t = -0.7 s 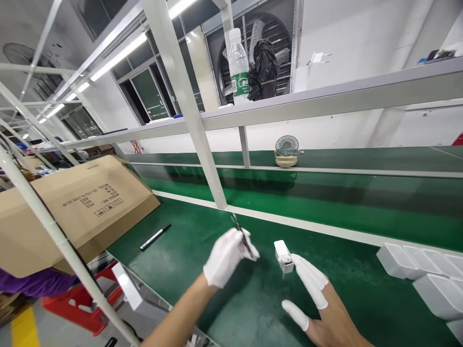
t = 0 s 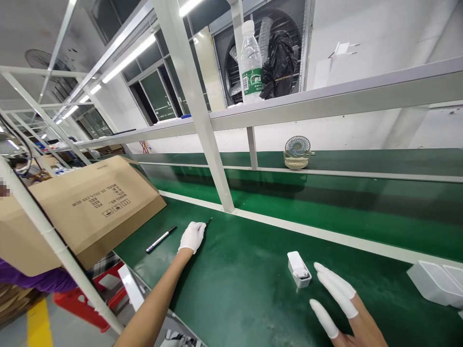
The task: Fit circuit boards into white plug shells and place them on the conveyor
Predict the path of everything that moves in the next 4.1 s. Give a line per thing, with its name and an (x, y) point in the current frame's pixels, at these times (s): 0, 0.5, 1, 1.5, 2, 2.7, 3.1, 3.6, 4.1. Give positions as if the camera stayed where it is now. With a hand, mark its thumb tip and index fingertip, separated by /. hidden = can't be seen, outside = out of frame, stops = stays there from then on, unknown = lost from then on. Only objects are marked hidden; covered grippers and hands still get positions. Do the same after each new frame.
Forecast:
white plug charger: (299, 269) (299, 269) (299, 269) (298, 266) (307, 267) (307, 278) (309, 278) (309, 263) (270, 207)
left hand: (204, 225)/(206, 226) (206, 223)/(205, 222) (214, 225)/(214, 220) (297, 264)/(296, 244) (296, 262)/(297, 246) (312, 294)/(308, 258) (315, 299)/(307, 257) (306, 278)/(301, 254) (276, 214)/(271, 212)
right hand: (319, 305)/(318, 274) (324, 306)/(320, 275) (317, 295)/(313, 265) (317, 292)/(310, 266) (317, 287)/(304, 268) (316, 274)/(305, 268) (314, 277)/(302, 270) (316, 283)/(308, 268) (326, 278)/(314, 262)

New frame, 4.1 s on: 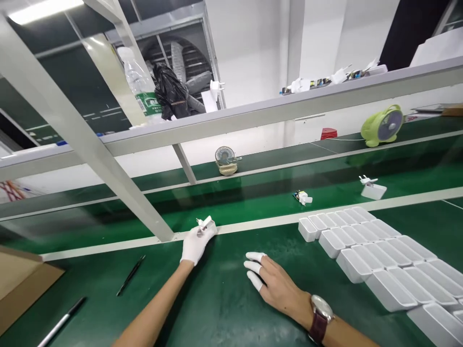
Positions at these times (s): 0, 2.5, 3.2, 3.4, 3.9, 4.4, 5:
white plug charger: (205, 227) hidden hidden (138, 221) stops
circuit board with plug cap: (301, 198) (301, 198) (237, 203) (241, 208) (290, 263) (282, 258) (274, 260)
white plug shell: (307, 229) (307, 229) (307, 229) (307, 229) (307, 229) (278, 240) (243, 252)
left hand: (213, 231)/(209, 231) (239, 228)/(238, 223) (237, 207)/(235, 209) (241, 208)/(238, 211) (291, 257)/(290, 257) unknown
right hand: (254, 273)/(244, 264) outside (247, 303)/(252, 302) (254, 303)/(251, 297) (255, 326)/(258, 320) (261, 303)/(256, 293) (284, 268)/(278, 253)

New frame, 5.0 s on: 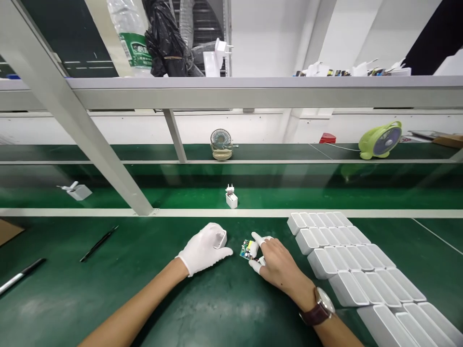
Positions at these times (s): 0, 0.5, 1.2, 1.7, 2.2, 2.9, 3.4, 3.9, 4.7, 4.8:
circuit board with plug cap: (249, 250) (249, 245) (250, 256) (250, 256) (250, 256) (250, 256) (250, 256) (249, 248) (227, 260) (227, 261)
white plug shell: (220, 238) (192, 219) (164, 215) (213, 252) (213, 246) (213, 250) (213, 250) (213, 243) (219, 264) (218, 263)
left hand: (226, 249)/(221, 245) (203, 224)/(198, 219) (158, 209)/(164, 208) (220, 269)/(216, 257) (219, 264)/(217, 250) (157, 285)/(150, 264) (195, 227)/(188, 216) (218, 263)/(216, 222) (222, 267)/(224, 245) (222, 266)/(224, 244)
right hand: (256, 258)/(254, 244) (234, 283)/(229, 261) (177, 260)/(174, 252) unknown

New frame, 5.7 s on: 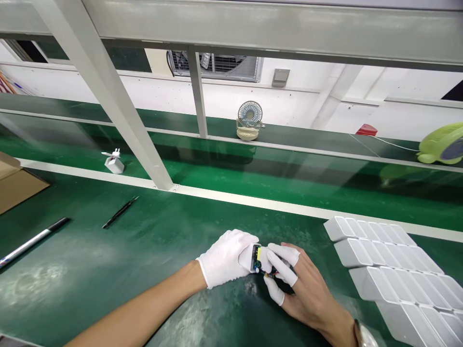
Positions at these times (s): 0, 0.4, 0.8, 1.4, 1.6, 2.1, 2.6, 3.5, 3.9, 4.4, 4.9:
circuit board with plug cap: (262, 259) (262, 259) (261, 259) (261, 260) (259, 263) (251, 253) (244, 239) (249, 231) (248, 244) (244, 238) (245, 238)
white plug shell: (248, 257) (249, 258) (247, 258) (248, 257) (252, 257) (252, 247) (253, 247) (248, 243) (247, 249) (252, 247) (250, 247)
left hand: (256, 265)/(255, 254) (257, 263)/(256, 256) (258, 268)/(257, 255) (257, 269)/(256, 255) (257, 269)/(261, 250) (250, 251)/(259, 232) (249, 242)/(246, 238) (229, 224)/(236, 212) (253, 258)/(252, 228) (250, 247)/(248, 233) (250, 248)/(249, 235)
right hand: (275, 274)/(268, 256) (274, 273)/(267, 254) (272, 276)/(265, 256) (267, 273)/(265, 252) (279, 274)/(274, 248) (269, 267)/(260, 248) (268, 265)/(258, 250) (264, 256)/(255, 248) (256, 261)/(246, 251) (259, 258)/(259, 241) (256, 257)/(253, 241)

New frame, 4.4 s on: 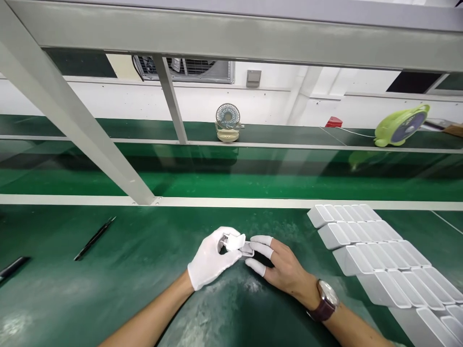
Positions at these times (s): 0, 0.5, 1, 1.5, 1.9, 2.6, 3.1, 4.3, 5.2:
right hand: (252, 261)/(250, 244) (249, 260)/(244, 245) (244, 260)/(241, 245) (248, 260)/(243, 244) (253, 260)/(250, 246) (253, 263)/(249, 253) (253, 268)/(248, 259) (250, 267)/(246, 246) (254, 264)/(247, 251)

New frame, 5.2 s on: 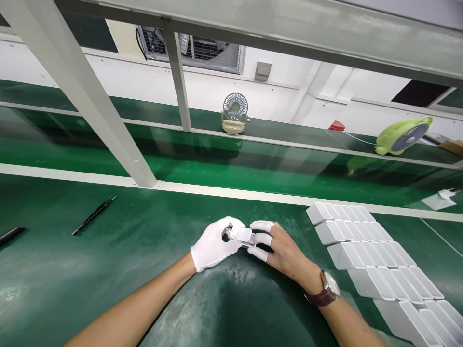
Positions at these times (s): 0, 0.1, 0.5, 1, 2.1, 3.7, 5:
circuit board with plug cap: (241, 235) (241, 235) (240, 235) (240, 234) (257, 219) (202, 159) (190, 149)
white plug shell: (247, 242) (247, 242) (246, 243) (246, 242) (248, 237) (205, 168) (198, 158)
white plug shell: (314, 213) (314, 213) (314, 213) (314, 213) (314, 213) (314, 213) (315, 236)
left hand: (241, 241)/(244, 231) (241, 241)/(244, 231) (242, 242)/(244, 231) (242, 240)/(242, 229) (248, 251)/(246, 218) (195, 172)/(188, 167) (357, 250)/(346, 257)
right hand: (254, 251)/(248, 239) (254, 251)/(249, 241) (253, 254)/(251, 238) (250, 252)/(243, 235) (256, 236)/(250, 226) (246, 246)/(244, 228) (242, 241)/(242, 235)

